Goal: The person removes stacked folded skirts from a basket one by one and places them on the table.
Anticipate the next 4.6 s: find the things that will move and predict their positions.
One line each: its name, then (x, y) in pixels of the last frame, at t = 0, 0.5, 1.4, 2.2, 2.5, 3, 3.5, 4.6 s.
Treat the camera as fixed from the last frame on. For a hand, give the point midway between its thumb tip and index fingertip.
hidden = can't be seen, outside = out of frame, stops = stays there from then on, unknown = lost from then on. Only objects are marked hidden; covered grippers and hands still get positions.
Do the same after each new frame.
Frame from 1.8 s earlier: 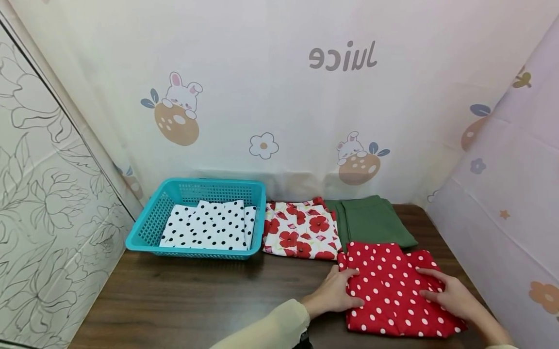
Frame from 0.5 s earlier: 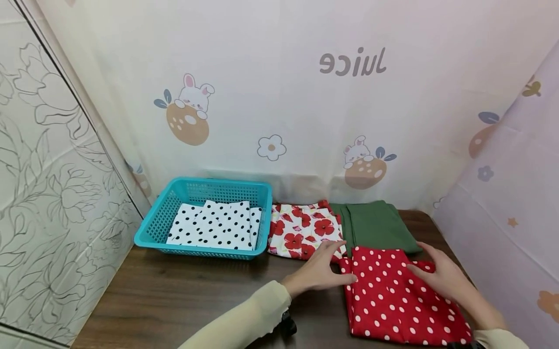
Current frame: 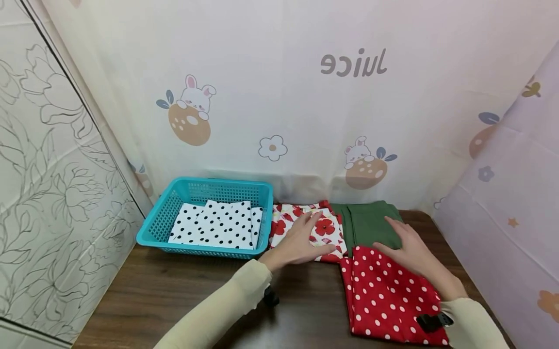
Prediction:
left hand: (337, 230) (310, 223) (248, 215) (210, 214) (206, 216) (206, 216) stops
right hand: (389, 233) (349, 219) (291, 204) (248, 203) (237, 209) (235, 211) (238, 211) (243, 222)

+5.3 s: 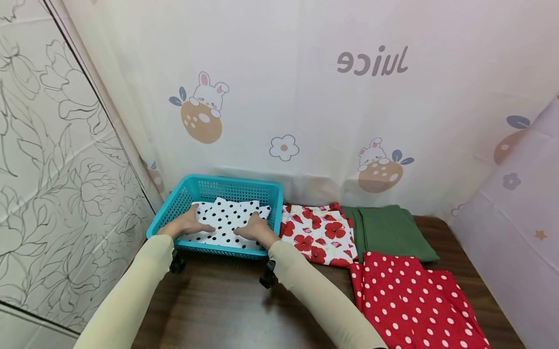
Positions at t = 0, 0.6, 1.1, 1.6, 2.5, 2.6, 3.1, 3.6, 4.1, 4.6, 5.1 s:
white skirt with black polka dots: (225, 223) (224, 222) (223, 224) (224, 220) (227, 203) (230, 202) (261, 208) (306, 228) (335, 261) (321, 270) (311, 285)
left hand: (212, 216) (213, 221) (213, 226) (215, 219) (215, 197) (219, 195) (247, 200) (291, 218) (323, 249) (309, 255) (297, 272)
right hand: (252, 223) (246, 223) (244, 230) (247, 225) (258, 199) (262, 198) (295, 205) (341, 227) (371, 260) (356, 271) (343, 289)

